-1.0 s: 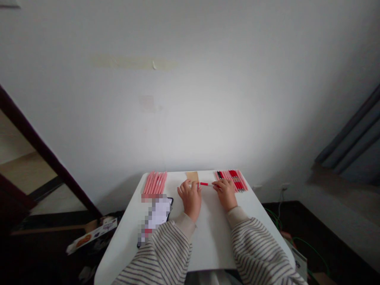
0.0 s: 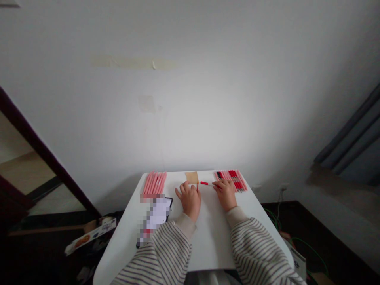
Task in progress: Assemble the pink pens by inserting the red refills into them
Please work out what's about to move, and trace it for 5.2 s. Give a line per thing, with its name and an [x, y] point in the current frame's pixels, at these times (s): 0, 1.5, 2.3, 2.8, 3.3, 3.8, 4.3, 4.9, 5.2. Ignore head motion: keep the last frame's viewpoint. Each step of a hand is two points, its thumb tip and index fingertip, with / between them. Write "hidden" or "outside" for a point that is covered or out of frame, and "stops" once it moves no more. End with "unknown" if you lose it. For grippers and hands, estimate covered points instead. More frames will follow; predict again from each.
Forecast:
red pen with clear barrel: [211, 184] [216, 182] [219, 182] [220, 183] [214, 185] stops
right hand: [215, 185]/[213, 184] [220, 183]/[218, 181] [223, 182]/[221, 180] [225, 181]/[222, 180] [218, 184]/[216, 183] stops

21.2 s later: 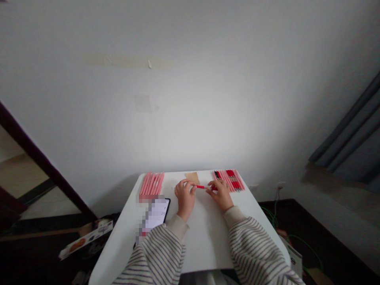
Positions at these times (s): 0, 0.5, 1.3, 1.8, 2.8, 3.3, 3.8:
right hand: [207, 188]/[209, 186] [208, 186]/[207, 188] [209, 187]/[208, 190] [207, 189]/[208, 186] [209, 187]/[209, 185] [209, 187]/[210, 184] [219, 180]/[217, 181]

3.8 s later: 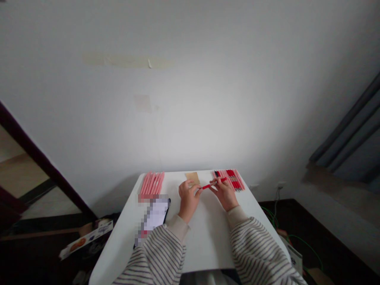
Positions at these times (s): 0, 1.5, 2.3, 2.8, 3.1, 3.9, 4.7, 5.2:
red pen with clear barrel: [213, 184] [223, 187] [223, 186] [223, 186] [223, 186] [220, 180] [219, 183] [215, 185]
small brown paper pad: [192, 178] [192, 178] [192, 178] [192, 178] [192, 178] [192, 178] [197, 186] [200, 187]
left hand: [201, 190]/[201, 188] [201, 197]/[201, 190] [201, 197]/[200, 189] [201, 197]/[200, 190] [201, 196]/[200, 190] [194, 190]/[192, 183] [196, 191]/[197, 188] [198, 194]/[199, 187]
right hand: [219, 179]/[217, 181] [234, 178]/[229, 186] [236, 176]/[229, 184] [234, 177]/[230, 185] [235, 176]/[228, 180] [223, 177]/[221, 179] [214, 182]/[213, 179] [209, 186]/[209, 186]

